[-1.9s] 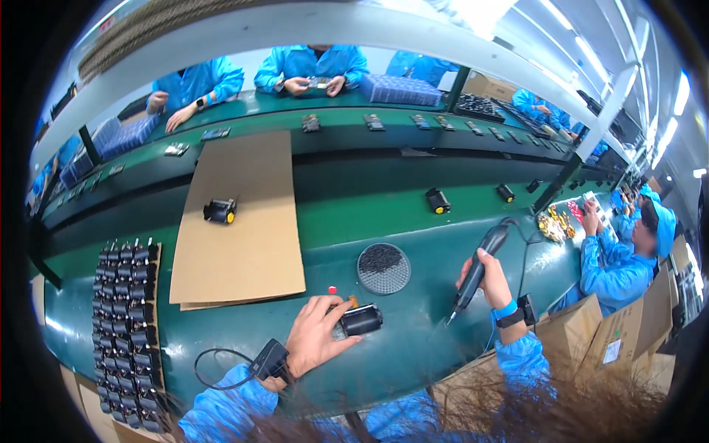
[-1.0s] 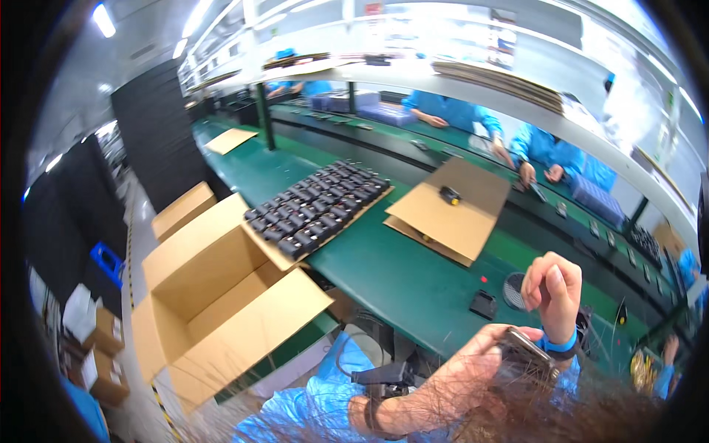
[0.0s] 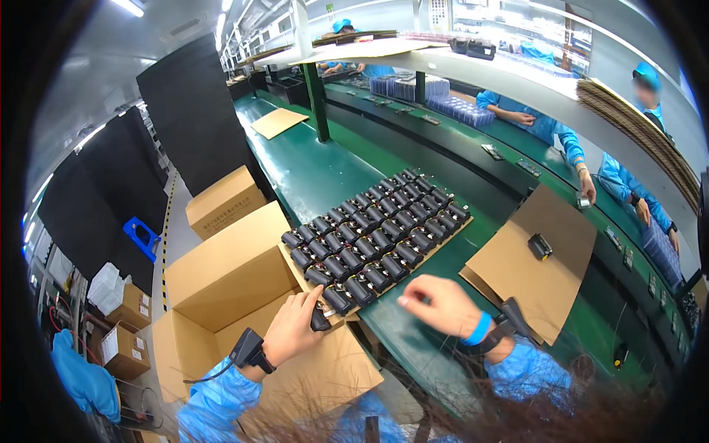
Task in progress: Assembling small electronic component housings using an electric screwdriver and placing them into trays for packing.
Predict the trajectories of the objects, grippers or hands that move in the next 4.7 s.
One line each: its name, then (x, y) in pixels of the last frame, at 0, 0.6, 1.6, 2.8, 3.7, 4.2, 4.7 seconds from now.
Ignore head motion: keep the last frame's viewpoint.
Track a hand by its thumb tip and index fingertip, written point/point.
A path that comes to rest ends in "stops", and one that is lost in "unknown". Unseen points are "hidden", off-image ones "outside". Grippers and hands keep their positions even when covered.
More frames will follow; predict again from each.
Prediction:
left hand: (319, 330)/(320, 288) (338, 328)/(327, 282) (383, 260)/(385, 243) (428, 215)/(438, 218) (367, 273)/(372, 283) (320, 316)/(326, 313) (293, 301)/(300, 294)
right hand: (404, 302)/(412, 300) (358, 329)/(354, 305) (386, 320)/(385, 315) (379, 318)/(385, 331) (384, 315)/(390, 331) (387, 304)/(385, 321) (467, 184)/(469, 186)

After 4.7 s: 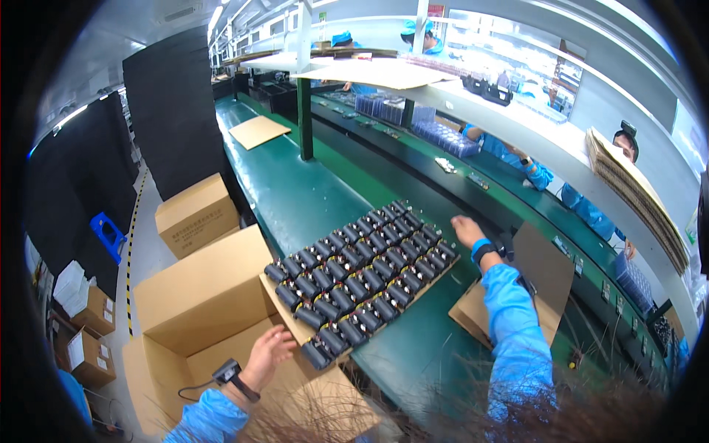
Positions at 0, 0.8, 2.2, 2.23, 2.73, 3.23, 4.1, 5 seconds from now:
black component housing: (317, 354) (318, 365) (281, 386) (282, 386) (283, 386) (281, 379) (288, 392) hidden
cardboard tray filled with black housings: (360, 277) (365, 280) (344, 298) (345, 298) (345, 301) (342, 305) (335, 322) (269, 353)
left hand: (279, 335)/(284, 327) (292, 328)/(298, 322) (269, 348)/(269, 337) (270, 348)/(269, 338) (268, 353)/(272, 346) (249, 335)/(266, 338) (272, 337)/(283, 351) (311, 345)/(298, 344)
right hand: (453, 220)/(453, 221) (437, 225)/(432, 227) (402, 244)/(397, 246) (402, 245)/(396, 247) (400, 251)/(397, 253) (387, 246)/(383, 260) (365, 265)/(367, 277) (363, 254)/(359, 264)

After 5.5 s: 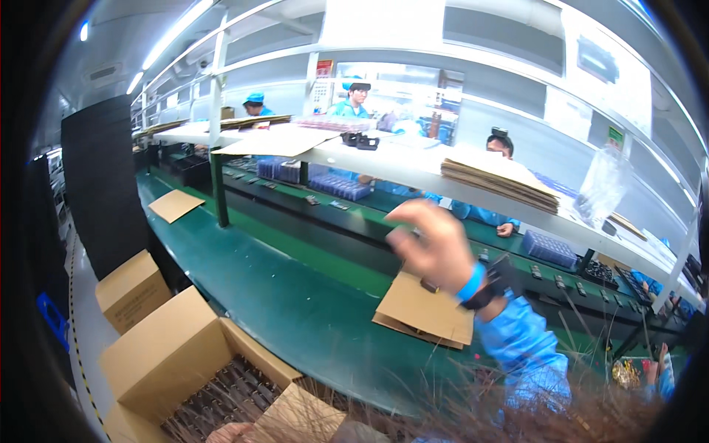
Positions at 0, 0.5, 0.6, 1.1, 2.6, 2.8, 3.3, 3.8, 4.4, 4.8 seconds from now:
plain cardboard sheet: (498, 168) (505, 185) (502, 208) (496, 166) (268, 330) (271, 329) (268, 327) (355, 320) stops
black housing with yellow gear: hidden hidden hidden hidden (484, 316) (484, 316) (495, 287) (456, 298) stops
left hand: (252, 437)/(249, 421) (341, 397)/(336, 368) (388, 381)/(386, 349) (447, 336)/(448, 314) (208, 364)/(209, 356) (215, 360)/(214, 353) (209, 366)/(210, 359) (299, 346)/(287, 300) (501, 326)/(524, 325) (504, 338)/(517, 325)
right hand: (405, 233)/(402, 217) (551, 229)/(546, 217) (554, 258)/(548, 245) (521, 193)/(518, 185) (514, 299)/(512, 295) (477, 322)/(486, 295) (482, 300)/(497, 274) (498, 286)/(502, 274) (581, 365)/(577, 371) unknown

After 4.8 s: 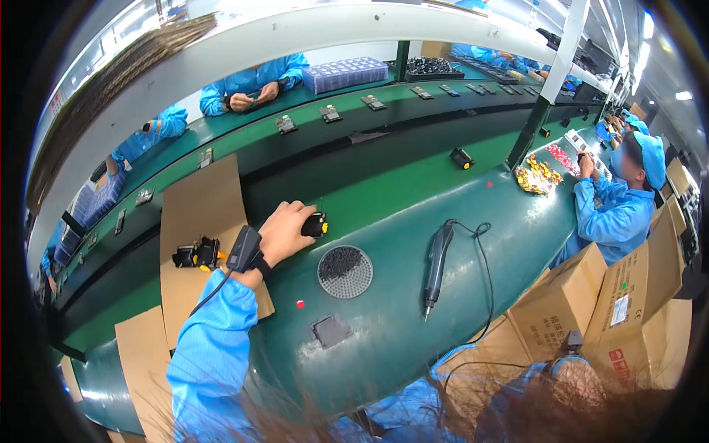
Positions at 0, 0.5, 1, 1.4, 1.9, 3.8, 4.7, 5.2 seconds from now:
black electric screwdriver: (436, 266) (444, 265) (448, 255) (429, 250) (402, 270) (420, 234) (418, 246) (417, 253)
plain cardboard sheet: (144, 371) (144, 371) (144, 371) (144, 371) (144, 371) (144, 371) (180, 404) (167, 397)
black housing with yellow gear: (314, 225) (319, 329) (335, 331) (341, 330) stops
left hand: (309, 241)/(315, 212) (332, 341)/(312, 309) (343, 346)/(329, 318) (349, 346)/(337, 319) (358, 426)/(329, 385) outside outside outside
right hand: (636, 414)/outside (438, 251)/(460, 220) (467, 228)/(442, 226) (458, 230)/(435, 202) (415, 266)/(393, 236) (430, 214)/(410, 206) unknown

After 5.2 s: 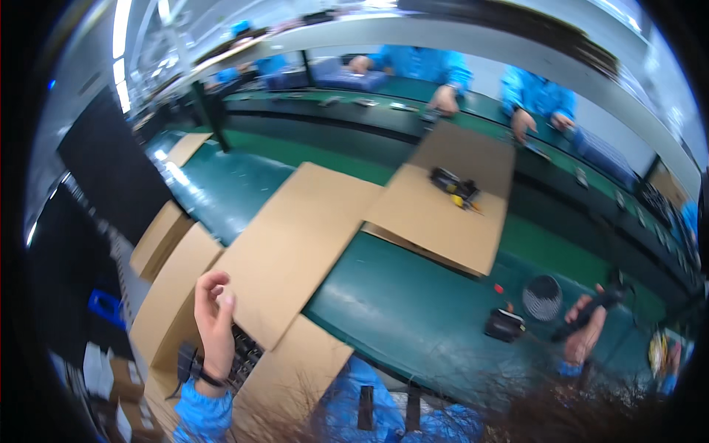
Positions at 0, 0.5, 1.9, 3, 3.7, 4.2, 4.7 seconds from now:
black electric screwdriver: (587, 313) (581, 308) (591, 303) (588, 295) (598, 315) (577, 315) (575, 312)
left hand: (235, 303)/(225, 284) (486, 340)/(505, 311) (495, 343)/(515, 315) (491, 344)/(511, 315) stops
right hand: (599, 305)/(594, 284) (586, 314)/(568, 297) (614, 313)/(595, 284) (601, 311)/(574, 285) (614, 341)/(587, 300) (592, 342)/(561, 302) (587, 335)/(556, 303)

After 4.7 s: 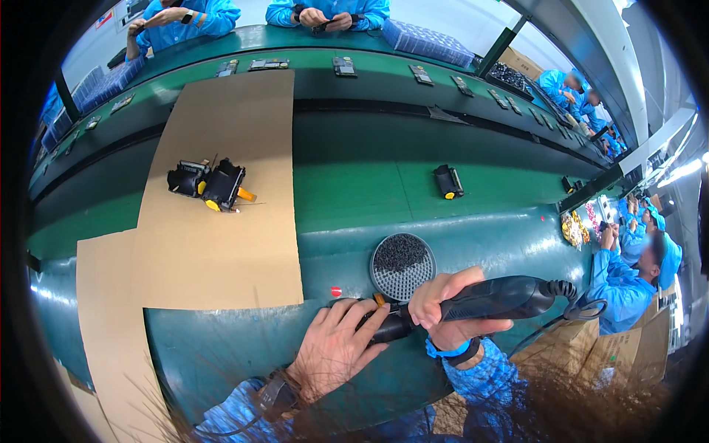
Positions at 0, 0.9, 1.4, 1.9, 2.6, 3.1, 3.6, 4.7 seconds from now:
black electric screwdriver: (485, 301) (499, 261) (499, 256) (494, 258) (481, 310) (464, 315) (482, 306) (542, 277)
black housing with yellow gear: (388, 323) (388, 325) (388, 325) (388, 325) (378, 323) (375, 323) (382, 322) (55, 257)
right hand: (517, 330)/(449, 293) (534, 290)/(474, 249) (529, 279)/(473, 245) (521, 281)/(464, 248) (517, 346)/(443, 299) (491, 354)/(419, 302) (524, 334)/(452, 291) (561, 284)/(528, 264)

